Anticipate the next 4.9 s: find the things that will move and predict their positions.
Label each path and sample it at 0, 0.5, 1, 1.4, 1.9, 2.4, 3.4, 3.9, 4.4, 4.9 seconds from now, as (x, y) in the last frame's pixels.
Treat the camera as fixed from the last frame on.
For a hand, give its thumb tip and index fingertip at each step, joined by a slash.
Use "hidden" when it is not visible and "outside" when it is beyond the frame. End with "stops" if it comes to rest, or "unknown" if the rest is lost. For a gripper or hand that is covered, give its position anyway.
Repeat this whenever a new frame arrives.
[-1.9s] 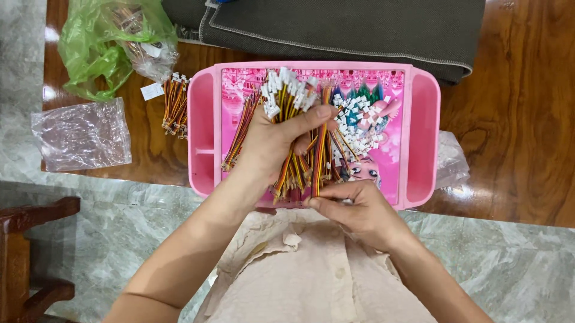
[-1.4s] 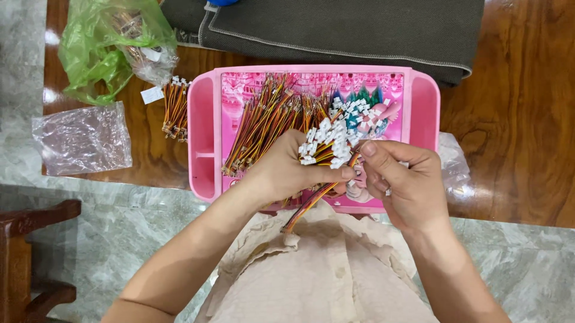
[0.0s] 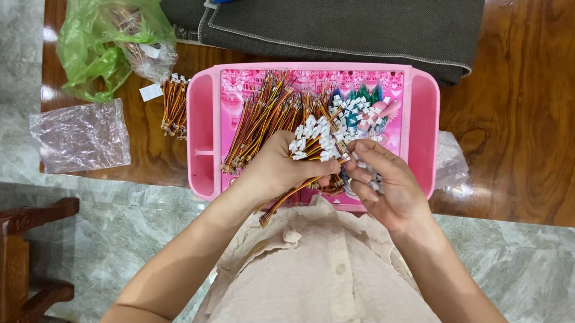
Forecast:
bundle of wires with white connectors: (312, 145) (311, 145) (319, 151) (319, 152) (313, 152) (317, 152) (322, 155) (315, 154) (310, 154) (310, 150)
red, yellow and black wire set: (295, 191) (296, 191) (301, 195) (298, 195) (287, 192) (283, 191) (261, 203) (310, 168) (311, 165) (314, 162)
handful of small white connectors: (370, 175) (372, 174) (373, 178) (371, 187) (382, 192) (382, 193) (371, 169) (364, 173) stops
left hand: (341, 166)/(332, 169) (342, 167)/(333, 170) (345, 179)/(337, 179) (345, 184)/(337, 180) (338, 186)/(327, 183) (336, 187)/(327, 185) (321, 179)/(317, 174) (319, 179)/(311, 176) (320, 178)/(314, 169) (322, 174)/(321, 173)
right hand: (360, 148)/(351, 148) (351, 160)/(346, 159) (350, 168)/(344, 154) (352, 167)/(346, 155) (355, 172)/(345, 159) (352, 174)/(345, 161) (345, 169)/(345, 159) (336, 172)/(334, 161) (333, 168)/(333, 158) (335, 165)/(332, 157)

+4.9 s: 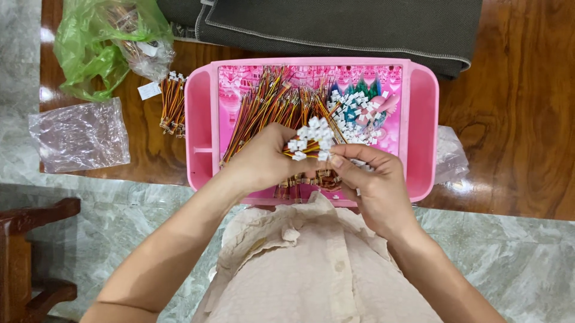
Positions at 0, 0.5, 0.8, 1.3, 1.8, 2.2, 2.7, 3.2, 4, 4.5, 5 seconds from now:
bundle of wires with white connectors: (308, 144) (316, 148) (305, 142) (312, 150) (302, 148) (146, 105) (197, 119) (192, 117) (177, 107) stops
red, yellow and black wire set: hidden hidden hidden hidden hidden (356, 138) (374, 141) (353, 138) (353, 149) (362, 131) (338, 141)
handful of small white connectors: (359, 165) (357, 168) (356, 168) (355, 165) (350, 164) hidden hidden hidden (378, 209) (375, 208) (385, 202)
left hand: (320, 168)/(319, 167) (319, 167)/(316, 158) (316, 170)/(310, 159) (313, 166)/(316, 159) (305, 167)/(312, 154) (156, 82)/(161, 95) (207, 122)/(193, 116) (205, 81)/(202, 76) (340, 150)/(344, 152) (363, 168)/(363, 165) (337, 113)/(348, 117)
right hand: (332, 159)/(330, 152) (328, 168)/(328, 159) (325, 169)/(324, 158) (327, 163)/(326, 155) (322, 161)/(320, 153) (391, 151)/(382, 163) (387, 174)/(391, 170) (363, 167)/(366, 163) (356, 179)/(353, 184) (356, 178)/(351, 187) (345, 181)/(339, 182)

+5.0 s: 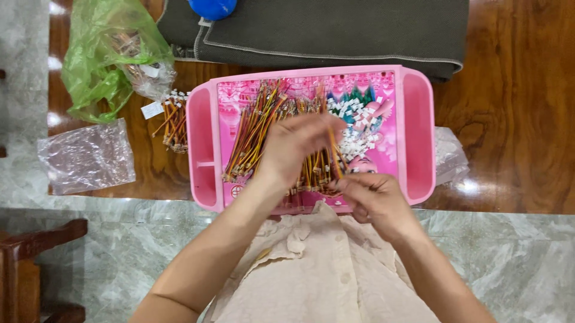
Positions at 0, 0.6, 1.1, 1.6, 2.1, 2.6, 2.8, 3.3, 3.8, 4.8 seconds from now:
red, yellow and black wire set: (332, 144) (326, 192) (315, 181) (347, 156) (350, 166) (350, 166) (349, 170) (344, 174) (301, 183) (291, 183)
handful of small white connectors: (381, 199) (395, 186) (382, 189) (387, 178) (384, 179) (379, 182) (383, 182) (382, 178) (387, 177) (384, 170)
left hand: (328, 116)/(339, 119) (361, 168)/(368, 163) (353, 156)/(360, 155) (347, 162)/(355, 163) (347, 174)/(353, 173) (348, 174)/(355, 174) (346, 175)/(353, 174) (340, 181)/(350, 182) (336, 178)/(342, 181) (332, 173)/(341, 175)
right hand: (341, 182)/(336, 183) (369, 141)/(361, 138) (359, 138)/(353, 143) (371, 150)/(354, 137) (363, 150)/(358, 147) (359, 151)/(354, 151) (362, 152)/(356, 146) (352, 172)/(343, 158) (355, 174)/(350, 161) (353, 172)/(349, 162)

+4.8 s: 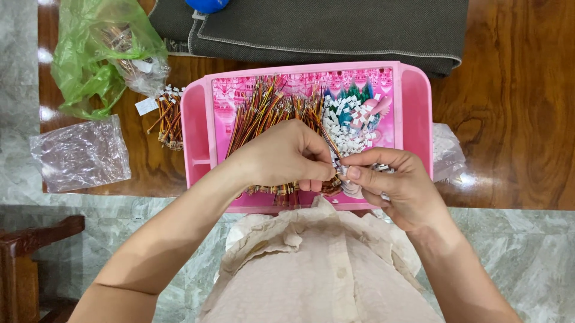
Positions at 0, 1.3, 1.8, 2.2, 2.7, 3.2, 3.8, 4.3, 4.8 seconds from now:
red, yellow and black wire set: (287, 184) (319, 168) (319, 161) (319, 164) (302, 158) (250, 160) (285, 144) (280, 146) (282, 139)
red, yellow and black wire set: (328, 137) (328, 137) (328, 137) (328, 137) (328, 137) (328, 137) (328, 137) (330, 143) (341, 137)
handful of small white connectors: (381, 170) (369, 169) (366, 165) (363, 167) (370, 171) (365, 173) (387, 182) hidden hidden
left hand: (329, 174)/(337, 177) (324, 170)/(329, 180) (320, 160)/(325, 171) (318, 164)/(326, 169) (327, 161)/(330, 151) (331, 158)/(327, 160) (304, 148)/(303, 142) (324, 148)/(325, 148) (316, 139)/(330, 135)
right hand: (350, 173)/(346, 162) (340, 172)/(339, 163) (338, 161)/(336, 151) (334, 164)/(332, 155) (345, 155)/(342, 145) (342, 161)/(336, 152) (382, 153)/(369, 175) unknown

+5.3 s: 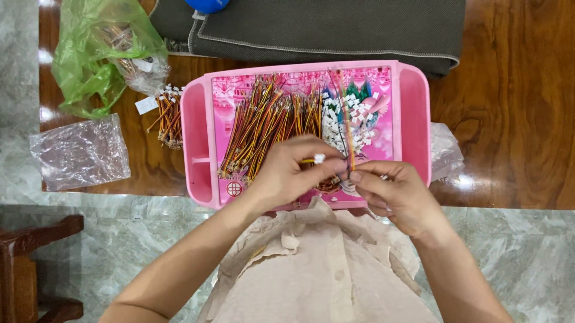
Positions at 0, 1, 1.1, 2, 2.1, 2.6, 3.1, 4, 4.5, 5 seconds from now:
red, yellow and black wire set: (307, 161) (308, 161) (301, 155) (306, 171) (310, 171) (306, 154) (305, 151) (308, 148) stops
red, yellow and black wire set: (348, 135) (316, 219) (308, 201) (338, 189) (341, 192) (282, 190) (283, 190) (285, 184) (286, 179) (288, 179)
handful of small white connectors: hidden (384, 204) (381, 204) (376, 177) (378, 175) (387, 179) (385, 169) (381, 169) stops
left hand: (338, 163)/(343, 157) (350, 178)/(354, 176) (345, 170)/(348, 169) (336, 195)/(342, 186) (337, 197)/(344, 189) (329, 183)/(334, 183) (326, 183)/(331, 181) (324, 181)/(325, 182) (328, 181)/(330, 182) (330, 182)/(330, 184)
right hand: (353, 175)/(348, 178) (355, 157)/(347, 153) (359, 155)/(348, 149) (345, 179)/(336, 167) (350, 179)/(341, 170) (354, 171)/(344, 161) (354, 169)/(347, 159) (349, 172)/(345, 161) stops

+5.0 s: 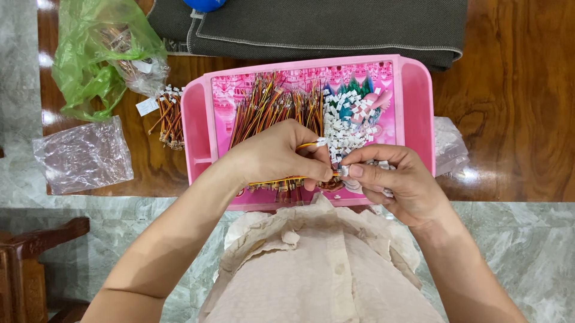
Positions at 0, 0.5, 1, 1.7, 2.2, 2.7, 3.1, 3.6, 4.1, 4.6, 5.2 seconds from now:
red, yellow and black wire set: (307, 144) (309, 146) (309, 143) (306, 144) (307, 145) (309, 147) (309, 146) (316, 149) (323, 150) (314, 145) (312, 146)
red, yellow and black wire set: (287, 179) (292, 180) (336, 168) (337, 167) (337, 169) (294, 185) (290, 185) (332, 173) (334, 168) (333, 165) (327, 158)
handful of small white connectors: (382, 167) (383, 167) (385, 177) (385, 191) (386, 192) (387, 178) (385, 169) (384, 169) (380, 167) (372, 170) (368, 167)
left hand: (331, 181)/(331, 182) (329, 180)/(328, 182) (327, 173)/(332, 169) (331, 172)/(335, 170) (331, 176)/(334, 172) (329, 180)/(336, 177) (328, 181)/(334, 178) (326, 177)/(329, 176) (331, 174)/(332, 175) (330, 168)/(334, 170) (323, 161)/(328, 162)
right hand: (353, 171)/(346, 161) (351, 172)/(347, 162) (355, 168)/(347, 158) (353, 168)/(345, 158) (356, 170)/(348, 160) (355, 169)/(347, 160) (352, 173)/(348, 163) (351, 172)/(346, 161) (349, 168)/(346, 159) (345, 162)/(345, 153) (339, 162)/(339, 154)

